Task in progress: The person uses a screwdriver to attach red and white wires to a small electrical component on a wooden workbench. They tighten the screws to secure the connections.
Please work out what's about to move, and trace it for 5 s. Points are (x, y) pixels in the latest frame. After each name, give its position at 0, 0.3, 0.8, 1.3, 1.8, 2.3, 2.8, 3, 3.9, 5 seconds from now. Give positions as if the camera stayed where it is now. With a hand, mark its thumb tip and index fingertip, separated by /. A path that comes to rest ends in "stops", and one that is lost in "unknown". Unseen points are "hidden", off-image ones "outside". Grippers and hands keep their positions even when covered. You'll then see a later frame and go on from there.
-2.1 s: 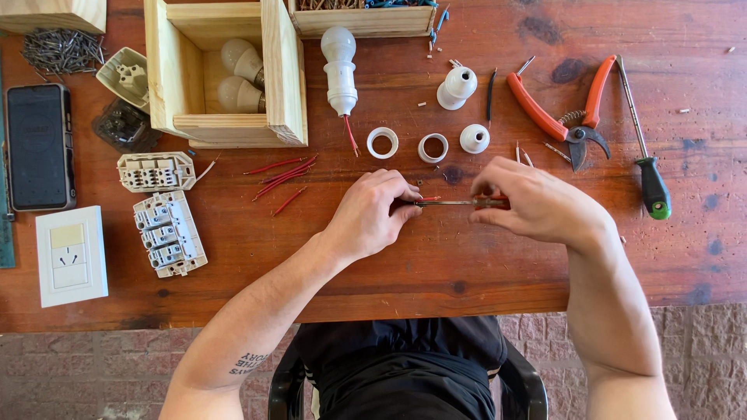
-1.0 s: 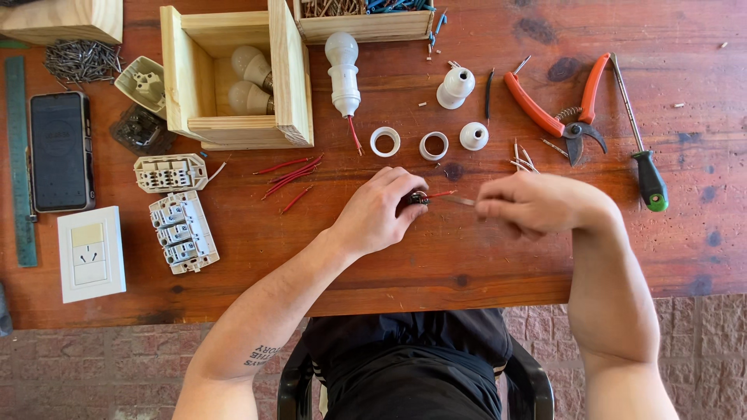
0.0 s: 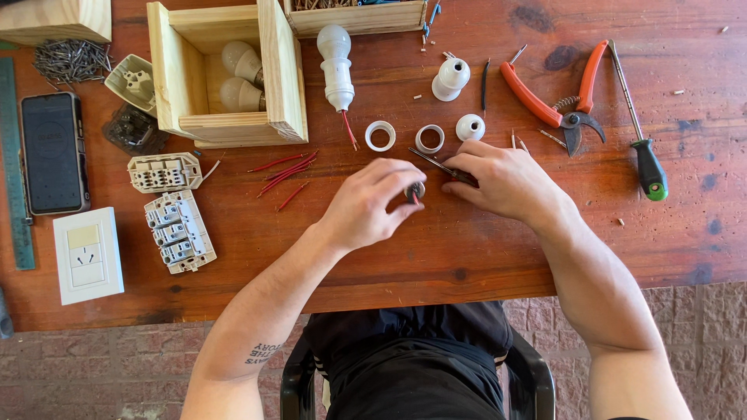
small red-handled screwdriver: (451, 171) (449, 170) (448, 171) (468, 184) (455, 183) (453, 182) (451, 194) (447, 198) (463, 182) (423, 166)
left hand: (418, 206)/(425, 178) (416, 203)/(423, 174) (401, 202)/(420, 180) (408, 199)/(406, 185) (410, 197)/(407, 187) (411, 198)/(408, 188) (411, 198)/(408, 194) (410, 198)/(408, 194) (414, 202)/(411, 185) (408, 213)/(410, 185)
right hand: (452, 186)/(448, 165) (452, 187)/(448, 163) (452, 183)/(447, 165) (479, 189)/(471, 178) (470, 193)/(461, 180) (479, 187)/(481, 188) (474, 205)/(473, 193) (469, 208)/(470, 197) (476, 184)/(468, 169) (426, 182)/(429, 176)

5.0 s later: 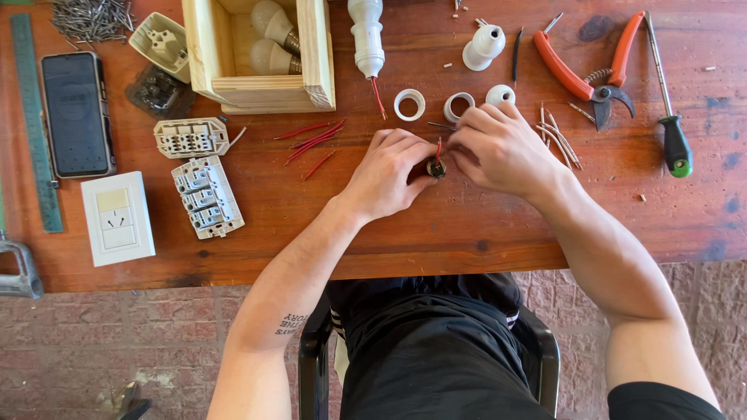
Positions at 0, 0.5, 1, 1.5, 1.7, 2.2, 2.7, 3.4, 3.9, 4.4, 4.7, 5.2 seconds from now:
small red-handled screwdriver: (458, 129) (458, 129) (458, 129) (458, 129) (458, 129) (470, 133) (469, 143) (473, 152) stops
right hand: (453, 151)/(457, 144) (450, 163)/(451, 166) (447, 166)/(448, 164) (448, 168)/(450, 168) (450, 167)/(451, 166) (483, 127)/(484, 121) (478, 130)/(470, 122) (462, 161)/(463, 158) (452, 169)/(461, 168) stops

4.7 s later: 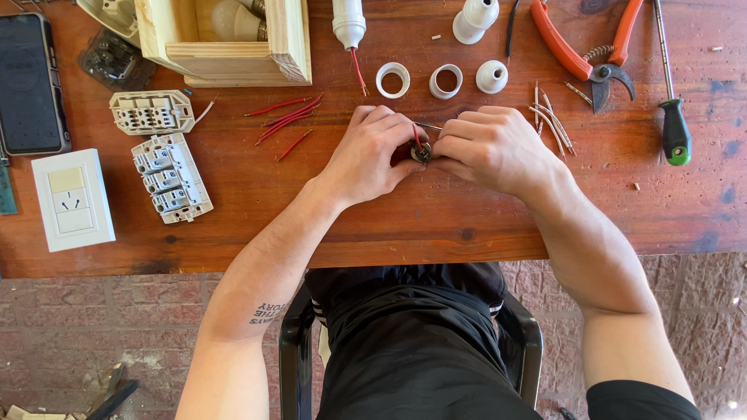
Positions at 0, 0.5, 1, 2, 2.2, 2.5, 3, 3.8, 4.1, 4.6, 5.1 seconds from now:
small red-handled screwdriver: (441, 129) (441, 129) (463, 135) (499, 167) (496, 165) (494, 163) (496, 159) (494, 157) (494, 155) (492, 159) (493, 163)
right hand: (435, 156)/(445, 155) (435, 155)/(449, 153) (480, 154)/(482, 128) (501, 173)/(504, 159) (498, 173)/(502, 157) (498, 176)/(504, 152) (498, 171)/(499, 153) (492, 171)/(488, 144) (486, 165)/(487, 141) (487, 166)/(486, 151) (513, 159)/(521, 144)

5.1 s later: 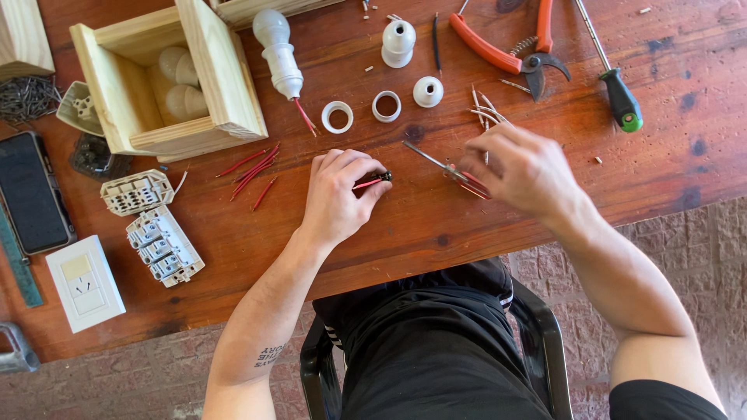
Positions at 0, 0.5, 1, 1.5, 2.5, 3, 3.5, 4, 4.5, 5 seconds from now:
long curved white wire: (486, 117) (486, 117) (486, 117) (486, 117) (469, 117) (361, 176) (470, 116) (472, 121) stops
slightly bent white wire: hidden hidden (506, 111) (506, 111) (506, 111) (506, 111) (506, 111) (508, 105) (423, 128) (394, 146)
right hand: (464, 163)/(469, 148) (480, 153)/(502, 156) (518, 111)/(529, 119) (522, 114)/(527, 107) (491, 142)/(489, 128) (381, 178)/(370, 171) (483, 142)/(486, 125) (523, 125)/(525, 122) (439, 147)/(429, 129) (416, 165)/(408, 151)

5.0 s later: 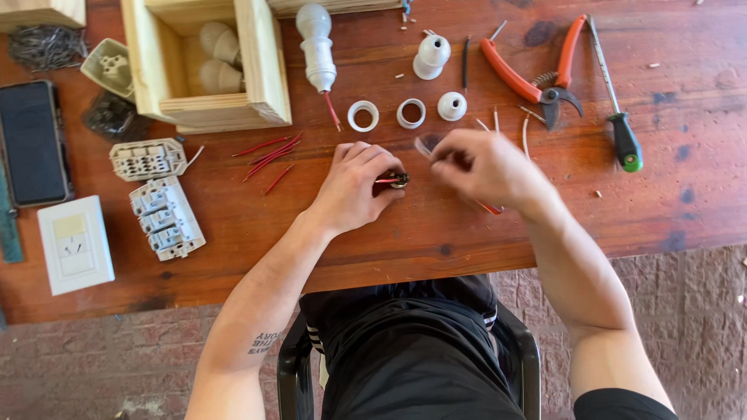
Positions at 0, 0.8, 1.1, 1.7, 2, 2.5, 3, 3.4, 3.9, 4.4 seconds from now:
short white wire: (503, 164) (503, 164) (503, 164) (503, 164) (503, 164) (503, 164) (513, 163) (521, 162) (441, 165) (418, 160)
slightly bent white wire: (425, 148) (532, 134) (524, 130) stops
right hand: (437, 172)/(431, 157) (542, 160)/(545, 155) (536, 154)/(537, 147) (525, 117)/(527, 109) (497, 122)/(506, 101) (507, 173)/(513, 162) (517, 166)/(519, 166) (528, 179)/(535, 181) (434, 180)/(430, 166) (412, 174)/(403, 168)

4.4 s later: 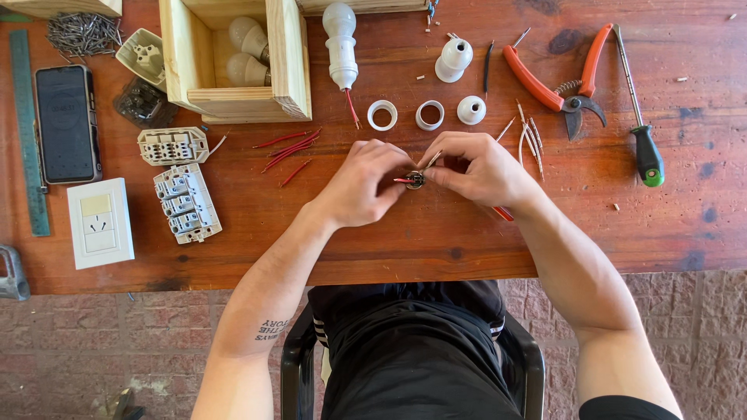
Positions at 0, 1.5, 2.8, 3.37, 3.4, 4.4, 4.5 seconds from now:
short white wire: (433, 161) (421, 135) (417, 143) (408, 132) (411, 135) (430, 168) (430, 170)
left hand: (407, 190)/(413, 168) (408, 132)/(406, 137) (401, 134)/(393, 145) (384, 117)/(384, 161) (387, 119)/(387, 162) (413, 191)/(408, 167) (414, 190)/(410, 167)
right hand: (426, 175)/(418, 168) (430, 147)/(431, 138) (438, 147)/(435, 164) (431, 155)/(427, 137) (428, 153)/(424, 133) (423, 173)/(424, 172) (423, 176)/(424, 174)

